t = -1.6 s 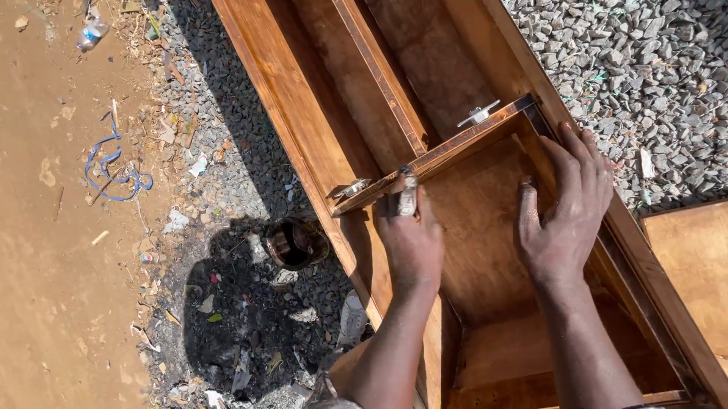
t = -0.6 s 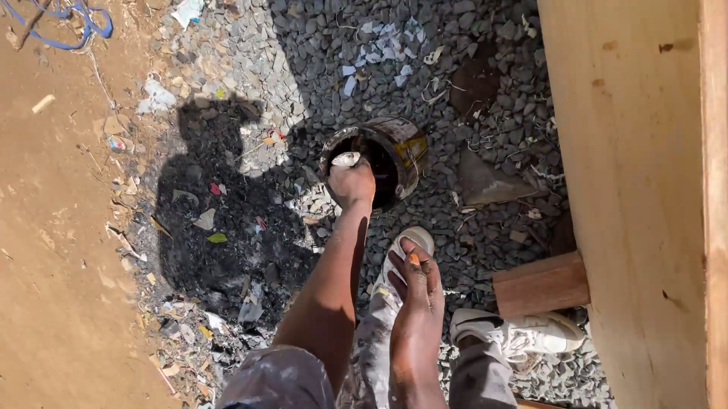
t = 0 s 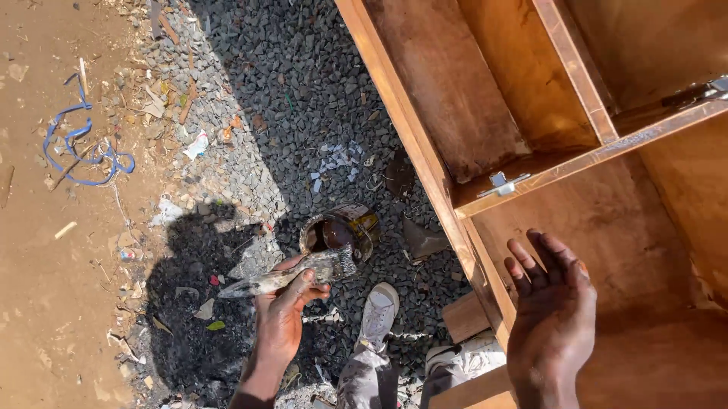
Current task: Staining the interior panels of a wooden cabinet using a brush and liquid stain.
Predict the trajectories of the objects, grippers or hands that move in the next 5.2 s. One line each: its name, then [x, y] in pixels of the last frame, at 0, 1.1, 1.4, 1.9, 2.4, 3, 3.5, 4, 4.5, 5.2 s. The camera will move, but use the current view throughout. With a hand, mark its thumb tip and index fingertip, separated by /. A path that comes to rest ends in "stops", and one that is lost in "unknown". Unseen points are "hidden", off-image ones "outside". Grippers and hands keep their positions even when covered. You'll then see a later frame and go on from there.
paintbrush with worn white handle: [291, 275] [548, 273] [644, 206] [606, 148] outside outside [637, 15] outside outside outside
left hand: [307, 281]/[302, 260] [559, 266]/[572, 237] [653, 212]/[663, 185] [646, 155]/[626, 167] outside/[624, 16] [638, 29]/[621, 34] [666, 26]/[630, 39] outside outside outside
right hand: [573, 267]/[543, 245] [614, 271]/[524, 247] [623, 282]/[534, 254] outside/[618, 261] outside/[671, 117] outside/[659, 103] outside/[676, 100] outside/[662, 120] outside/[711, 230] outside

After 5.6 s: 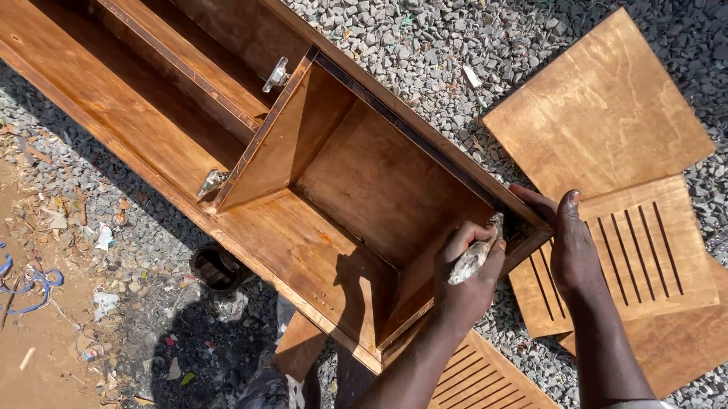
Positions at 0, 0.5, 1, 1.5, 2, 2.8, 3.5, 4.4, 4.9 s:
paintbrush with worn white handle: [478, 252] [528, 236] [508, 237] [303, 89] [228, 277] [208, 260] [130, 269] [295, 324] [163, 228]
left hand: [497, 236]/[489, 239] [521, 236]/[532, 227] [507, 251]/[516, 246] [330, 98]/[324, 86] [243, 273]/[242, 256] [217, 264]/[213, 260] [131, 275]/[132, 274] [294, 334]/[302, 313] [202, 239]/[181, 255]
right hand: [577, 187]/[511, 188] [587, 196]/[515, 183] [576, 204]/[505, 190] [550, 203]/[498, 192] [361, 278]/[370, 252] [214, 309]/[212, 311] [294, 350]/[282, 342] [398, 378]/[380, 363] [366, 379]/[341, 347]

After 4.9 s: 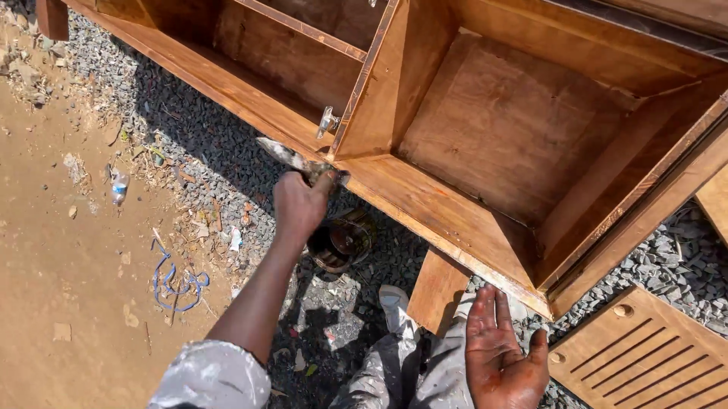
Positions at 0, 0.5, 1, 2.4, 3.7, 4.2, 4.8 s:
paintbrush with worn white handle: [301, 164] [518, 276] [394, 175] [320, 258] [450, 28] [478, 53] [581, 92]
left hand: [337, 175]/[319, 193] [483, 274]/[479, 273] [384, 188]/[368, 175] [328, 245]/[333, 244] [437, 14]/[452, 13] [490, 33]/[496, 35] [578, 54]/[583, 63]
right hand: [545, 331]/[501, 294] [525, 318]/[488, 282] [552, 329]/[523, 305] [391, 288]/[365, 292] outside outside outside

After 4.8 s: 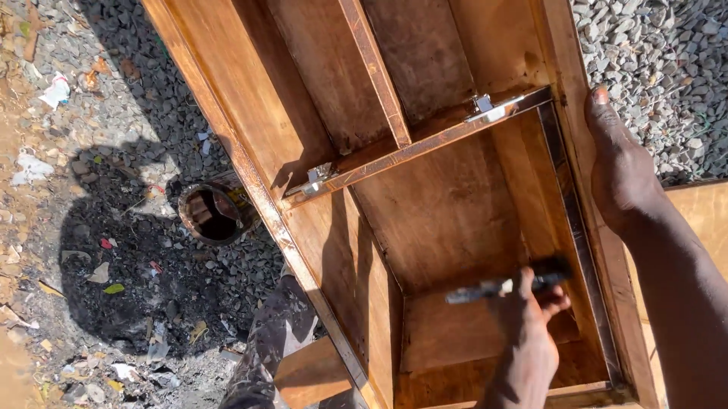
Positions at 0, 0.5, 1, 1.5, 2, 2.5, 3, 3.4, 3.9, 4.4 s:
paintbrush with worn white handle: [506, 285] [519, 315] [506, 269] [552, 355] [543, 347] outside outside outside [127, 307] [201, 191]
left hand: [527, 256]/[523, 262] [540, 299]/[541, 297] [527, 266]/[525, 272] [568, 350]/[566, 364] [560, 341]/[556, 340] outside outside outside [177, 313]/[162, 318] [207, 197]/[209, 201]
right hand: [600, 89]/[598, 89] [652, 282]/[601, 268] [650, 291]/[624, 267] [645, 290]/[605, 265] [644, 299]/[605, 267] outside/[645, 343] outside/[652, 349] outside/[679, 386] [388, 401]/[376, 400] [216, 234]/[227, 228]

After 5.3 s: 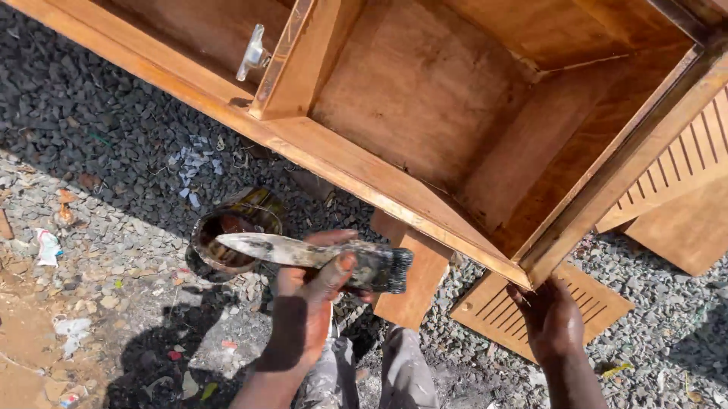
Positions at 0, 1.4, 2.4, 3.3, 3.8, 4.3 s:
paintbrush with worn white handle: [316, 257] [679, 130] outside [658, 270] [550, 280] [696, 44]
left hand: [342, 262]/[346, 239] outside/[711, 144] outside [631, 263]/[694, 250] [588, 276]/[569, 275] outside
right hand: [545, 263]/[532, 262] outside/[653, 155] [685, 236]/[632, 205] [645, 251]/[576, 230] [619, 232]/[564, 220] [702, 190]/[613, 185]

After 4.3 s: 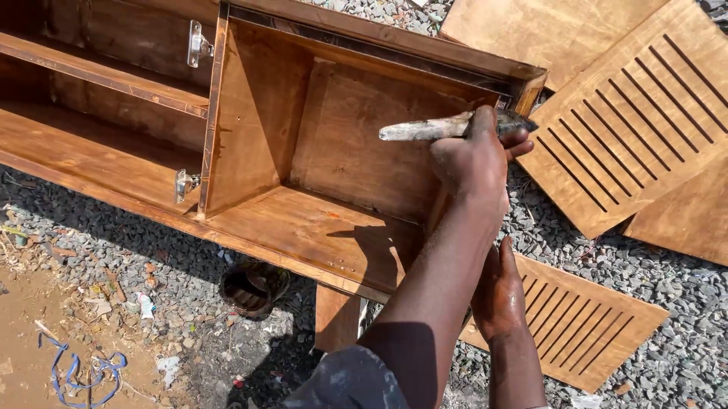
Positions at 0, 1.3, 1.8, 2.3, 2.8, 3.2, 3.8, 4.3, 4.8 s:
paintbrush with worn white handle: [457, 127] [346, 71] outside [684, 29] [320, 240] [87, 375] [255, 287] [190, 363] [125, 266]
left hand: [490, 116]/[496, 129] [359, 54]/[334, 28] [591, 19]/[575, 6] [602, 80]/[587, 86] unknown
right hand: [508, 237]/[470, 231] [601, 66]/[528, 64] [619, 107]/[555, 74] [608, 200]/[553, 172] [699, 111]/[627, 92] [253, 350]/[237, 361] [263, 283]/[276, 280] [215, 321]/[223, 324] [275, 255]/[274, 240]

